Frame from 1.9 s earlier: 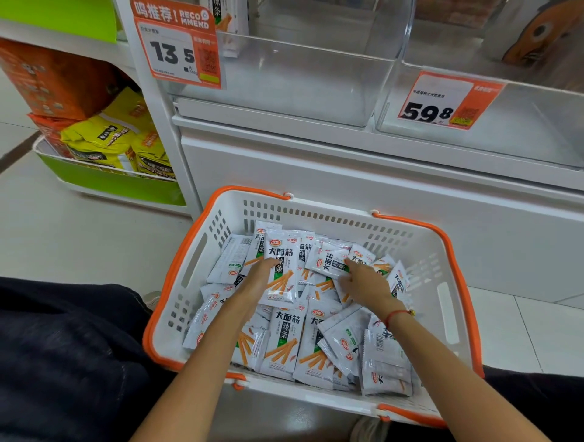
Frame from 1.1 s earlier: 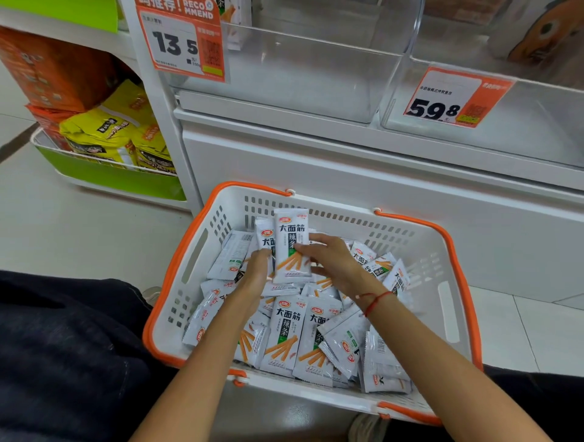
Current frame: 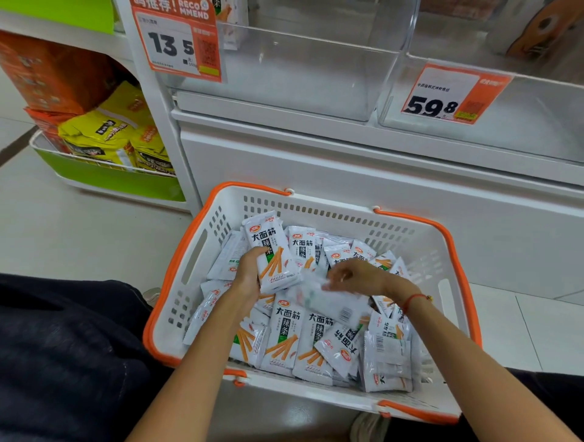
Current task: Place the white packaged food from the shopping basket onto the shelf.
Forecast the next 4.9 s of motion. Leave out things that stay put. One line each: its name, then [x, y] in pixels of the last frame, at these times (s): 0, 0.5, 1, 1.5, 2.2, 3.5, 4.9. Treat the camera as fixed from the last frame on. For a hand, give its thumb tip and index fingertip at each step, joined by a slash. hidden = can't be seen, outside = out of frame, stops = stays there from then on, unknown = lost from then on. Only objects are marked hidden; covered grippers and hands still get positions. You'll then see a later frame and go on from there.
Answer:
stack of white snack packets: [271, 252] [267, 250] [268, 257] [279, 254] [283, 214] [237, 1] [219, 22]
left hand: [268, 250]/[277, 247] [261, 247]/[271, 247] [262, 251]/[261, 254] [266, 247]/[283, 249] [283, 222]/[283, 214] outside [198, 20]/[218, 5]
right hand: [323, 289]/[331, 288] [306, 283]/[318, 263] [321, 244]/[313, 246] [281, 256]/[293, 269] [289, 229]/[290, 191] outside [227, 47]/[224, 38]

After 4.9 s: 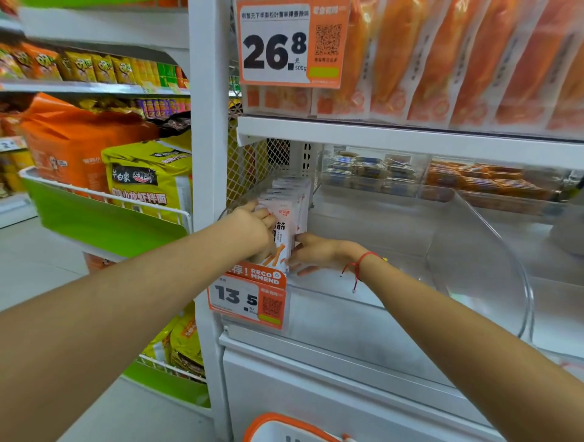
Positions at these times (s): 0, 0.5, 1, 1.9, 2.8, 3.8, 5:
left hand: [263, 251]/[283, 233] [264, 234]/[286, 218] [313, 402]/[327, 381] outside outside outside outside
right hand: [286, 264]/[283, 250] [318, 245]/[310, 238] outside outside outside outside outside

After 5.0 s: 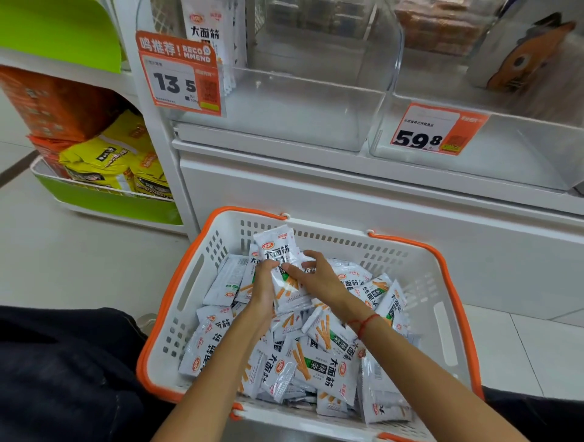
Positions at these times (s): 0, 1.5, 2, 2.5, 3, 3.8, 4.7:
stack of white snack packets: [282, 266] [219, 30] [205, 36] [208, 43] [206, 33] [197, 30] [197, 30]
left hand: [279, 263]/[283, 262] [208, 42]/[197, 19] [182, 14]/[208, 34] [185, 51]/[203, 56] [184, 45]/[191, 51] [264, 201]/[275, 197] [275, 291]/[257, 272]
right hand: [284, 261]/[297, 254] [223, 57]/[223, 17] [204, 67]/[218, 57] [213, 73]/[220, 51] [231, 79]/[232, 65] [327, 213]/[315, 214] [296, 288]/[308, 278]

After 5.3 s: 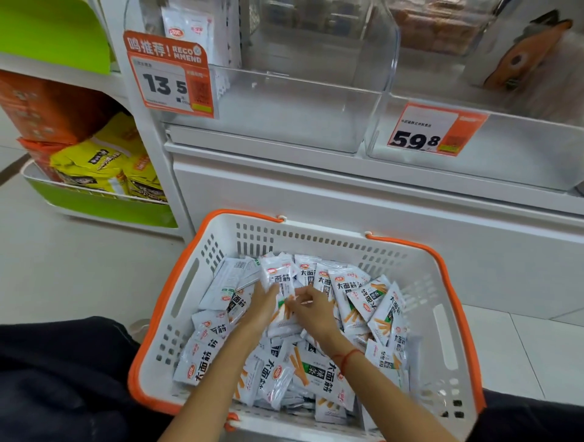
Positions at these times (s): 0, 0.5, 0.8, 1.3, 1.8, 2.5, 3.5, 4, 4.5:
stack of white snack packets: [280, 292] [264, 285] [265, 288] [284, 294] [290, 310] [278, 293] [269, 251] [252, 106] outside
left hand: [275, 280]/[266, 278] [263, 279]/[269, 281] [262, 284]/[270, 283] [279, 292]/[275, 280] [291, 299]/[294, 300] [271, 278]/[275, 285] [269, 246]/[283, 242] [255, 104]/[255, 84] outside
right hand: [286, 298]/[292, 297] [329, 336]/[331, 319] [321, 272]/[320, 263] [307, 323]/[293, 310] [291, 295]/[291, 257] [358, 295]/[360, 290] [278, 234]/[284, 230] [251, 116]/[240, 67] outside

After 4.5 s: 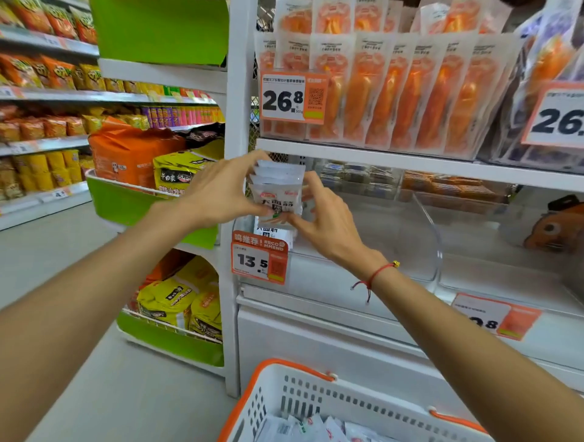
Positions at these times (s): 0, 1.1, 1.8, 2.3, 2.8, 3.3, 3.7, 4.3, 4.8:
stack of white snack packets: [276, 193] [270, 227] [272, 227] [268, 223] stops
left hand: [277, 212]/[272, 171] [262, 234]/[270, 200] [261, 223]/[275, 198] [298, 282]/[309, 269] outside outside outside outside outside
right hand: [282, 212]/[292, 181] [273, 249]/[285, 222] [282, 244]/[285, 228] [337, 294]/[331, 292] outside outside outside outside outside

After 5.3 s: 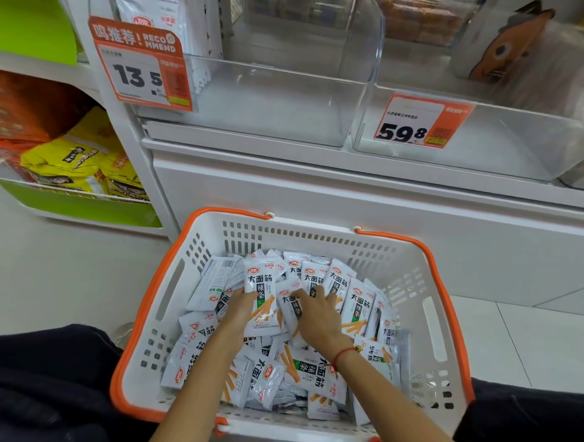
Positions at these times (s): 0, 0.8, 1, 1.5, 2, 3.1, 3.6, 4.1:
stack of white snack packets: [262, 295] [266, 287] [266, 287] [282, 276] [296, 277] [258, 243] [227, 33] outside
left hand: [258, 293]/[269, 293] [251, 281]/[269, 285] [251, 277]/[271, 280] [218, 292]/[208, 267] [227, 239]/[226, 238] [233, 201]/[224, 203] [240, 85]/outside outside
right hand: [310, 314]/[298, 287] [269, 285]/[280, 284] [271, 285]/[283, 275] [280, 275]/[281, 280] [295, 276]/[303, 269] [257, 243]/[247, 228] [272, 91]/[262, 14] [257, 13]/outside

